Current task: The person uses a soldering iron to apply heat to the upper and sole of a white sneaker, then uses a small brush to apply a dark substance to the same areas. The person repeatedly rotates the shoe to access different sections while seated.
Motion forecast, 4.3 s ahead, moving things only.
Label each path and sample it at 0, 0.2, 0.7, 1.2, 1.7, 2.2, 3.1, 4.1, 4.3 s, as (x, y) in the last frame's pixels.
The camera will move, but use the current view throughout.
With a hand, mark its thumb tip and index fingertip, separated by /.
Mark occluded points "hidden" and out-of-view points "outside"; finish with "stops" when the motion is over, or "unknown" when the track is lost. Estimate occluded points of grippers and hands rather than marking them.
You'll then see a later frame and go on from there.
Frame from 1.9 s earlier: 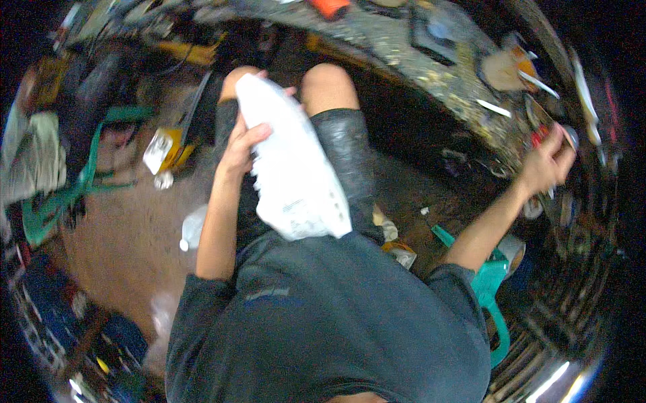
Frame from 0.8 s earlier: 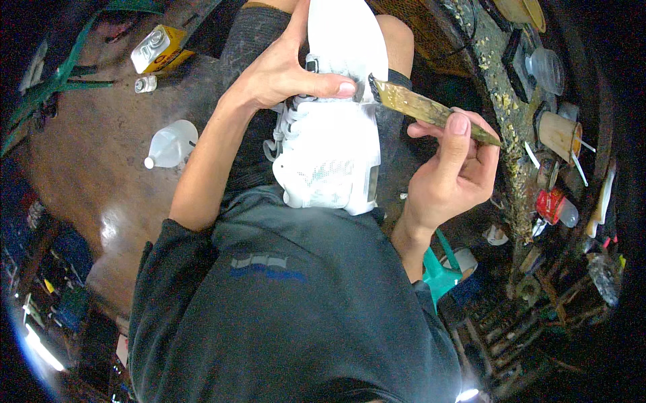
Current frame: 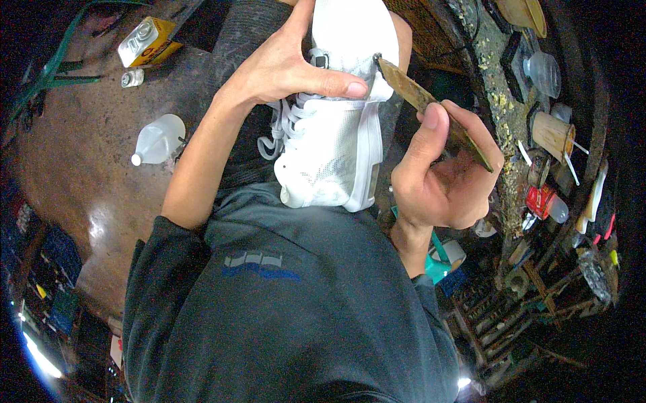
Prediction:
white sneaker: (338, 109) (338, 110) (337, 113) (336, 115) (338, 112) (337, 110) (335, 113) (312, 103) (280, 88)
small flat wooden brush: (432, 109) (429, 113) (422, 132) (419, 141) (442, 121) (446, 108) (431, 138) (496, 147) (469, 136)
left hand: (354, 94)/outside (355, 96)/outside (364, 101)/outside (358, 94)/outside (356, 92)/outside (356, 95)/outside (352, 88)/outside (295, 79)/outside (207, 62)/outside
right hand: (421, 99)/(455, 101) (419, 107)/(451, 106) (415, 123)/(442, 124) (412, 130)/(434, 132) (439, 109)/(466, 109) (443, 97)/(470, 96) (425, 131)/(448, 130) (518, 178)/(522, 158) (493, 160)/(488, 137)

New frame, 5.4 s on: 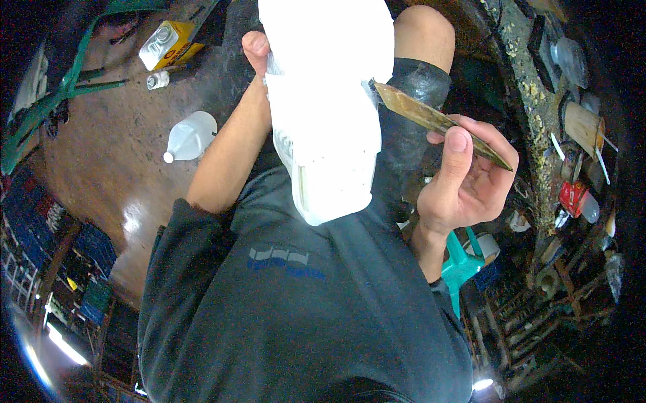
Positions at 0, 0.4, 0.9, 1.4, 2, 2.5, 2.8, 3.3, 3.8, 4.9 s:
small flat wooden brush: (441, 124) (436, 116) (447, 117) (437, 125) (412, 167) (401, 174) (425, 157) (438, 112) (432, 109) (401, 155)
left hand: (312, 35)/(322, 14) (303, 29)/(320, 10) (297, 28)/(318, 7) (292, 24)/(320, 3) (283, 24)/(318, 1) (273, 24)/outside (268, 25)/outside (274, 27)/outside (279, 33)/outside (285, 39)/(330, 0)
right hand: (451, 127)/(475, 120) (447, 119)/(471, 110) (463, 120)/(483, 111) (452, 129)/(471, 120) (421, 174)/(436, 164) (410, 174)/(427, 168) (436, 158)/(452, 149) (453, 115)/(469, 107) (430, 99)/(459, 100) (398, 165)/(429, 156)

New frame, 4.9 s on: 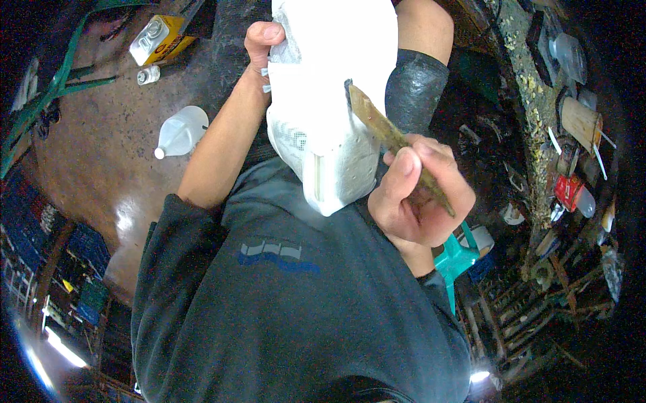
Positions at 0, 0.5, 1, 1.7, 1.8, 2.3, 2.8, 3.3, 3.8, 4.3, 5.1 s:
white sneaker: (328, 101) (328, 101) (333, 92) (343, 83) (338, 82) (320, 86) (328, 85) (326, 85) (336, 88) (337, 94) (333, 91)
small flat wooden brush: (399, 146) (396, 165) (475, 125) (539, 136) (568, 165) (595, 153) (592, 151) (592, 157) (568, 151) (441, 6) (431, 68)
left hand: (277, 28)/outside (277, 29)/outside (277, 29)/(353, 2) (335, 40)/(337, 17) (328, 39)/(327, 16) (301, 43)/(314, 21) (262, 39)/(336, 28) (277, 25)/(353, 15) (294, 29)/(358, 30) (293, 43)/(370, 42) (289, 34)/(359, 34)
right hand: (396, 156)/(428, 147) (410, 171)/(427, 159) (493, 141)/(502, 135) (554, 160)/(552, 151) (575, 185)/(574, 179) (598, 145)/(602, 158) (604, 149)/(608, 164) (597, 179)/(593, 182) (577, 167)/(572, 155) (467, 7)/(456, 3) (453, 68)/(452, 62)

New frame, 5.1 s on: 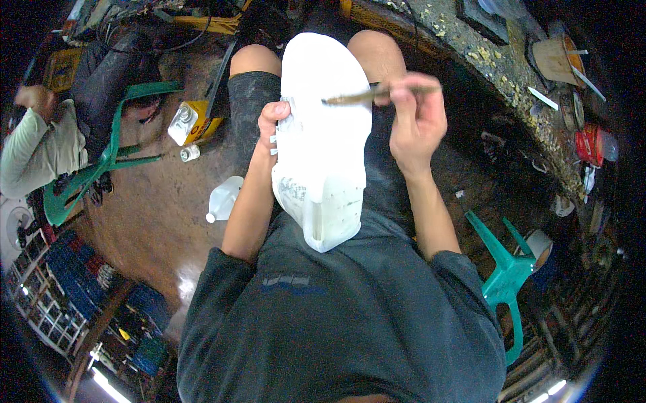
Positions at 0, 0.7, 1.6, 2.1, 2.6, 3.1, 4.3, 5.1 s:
white sneaker: (322, 141) (323, 143) (320, 143) (318, 140) (319, 140) (319, 142) (308, 145) (317, 146)
small flat wooden brush: (378, 94) (384, 133) (410, 122) (584, 81) (590, 87) (589, 106) (393, 155) (393, 104)
left hand: (273, 109)/(328, 88) (276, 109)/(329, 91) (264, 113)/(323, 94) (268, 104)/(322, 91) (277, 102)/(319, 87) (268, 100)/(318, 89) (245, 107)/(299, 71) (261, 105)/(317, 82)
right hand: (395, 84)/(394, 79) (399, 121)/(401, 115) (436, 111)/(439, 109) (582, 70)/(592, 81) unknown

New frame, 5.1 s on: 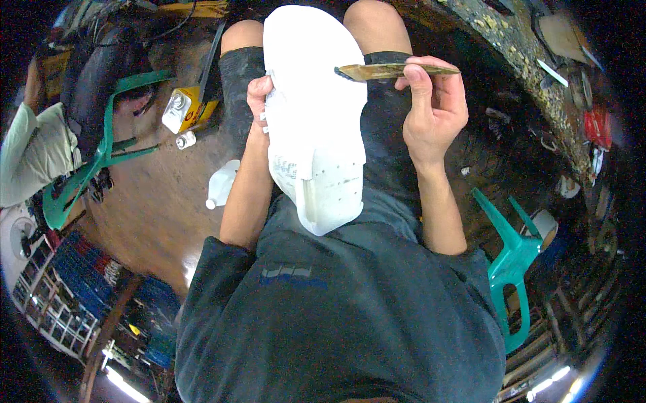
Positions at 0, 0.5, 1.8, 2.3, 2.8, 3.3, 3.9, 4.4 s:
white sneaker: (315, 121) (320, 123) (319, 129) (315, 127) (315, 126) (326, 117) stops
small flat wooden brush: (396, 72) (383, 123) (404, 138) (403, 154) (411, 91) (417, 45) hidden hidden
left hand: (252, 81)/(312, 54) (255, 82)/(309, 54) (257, 77)/(309, 55) (260, 74)/(312, 53) (264, 69)/(318, 51) (281, 75)/(325, 66) (290, 48)/(304, 40) (307, 22)/(315, 24)
right hand: (406, 66)/(410, 62) (393, 124)/(403, 116) (414, 140)/(422, 137) (414, 152)/(421, 151) (426, 94)/(432, 87) (431, 46)/(434, 40) unknown

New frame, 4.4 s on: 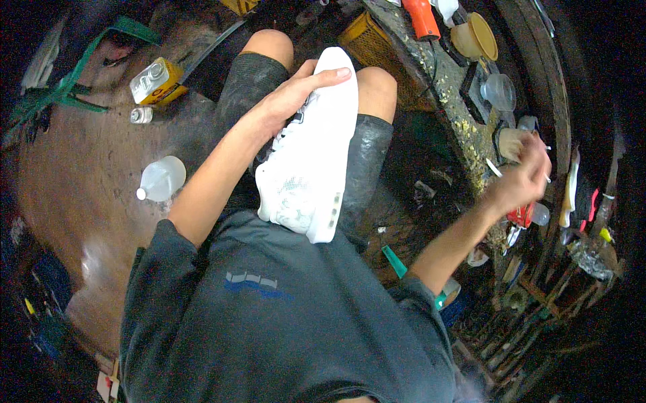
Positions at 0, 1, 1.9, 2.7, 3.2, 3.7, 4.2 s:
white sneaker: (313, 151) (269, 146) (259, 154) (262, 153) stops
orange electric tool with metal tip: (421, 17) (467, 80) (399, 144) (369, 132) stops
left hand: (347, 72)/(335, 70) (302, 51)/(287, 61) (315, 68)/(299, 71) (316, 69)/(292, 73) stops
right hand: (533, 142)/(527, 135) (480, 98)/(460, 59) (363, 153)/(393, 127) (331, 140)/(374, 133) (333, 145)/(376, 136) (335, 143)/(375, 133) (329, 143)/(373, 133)

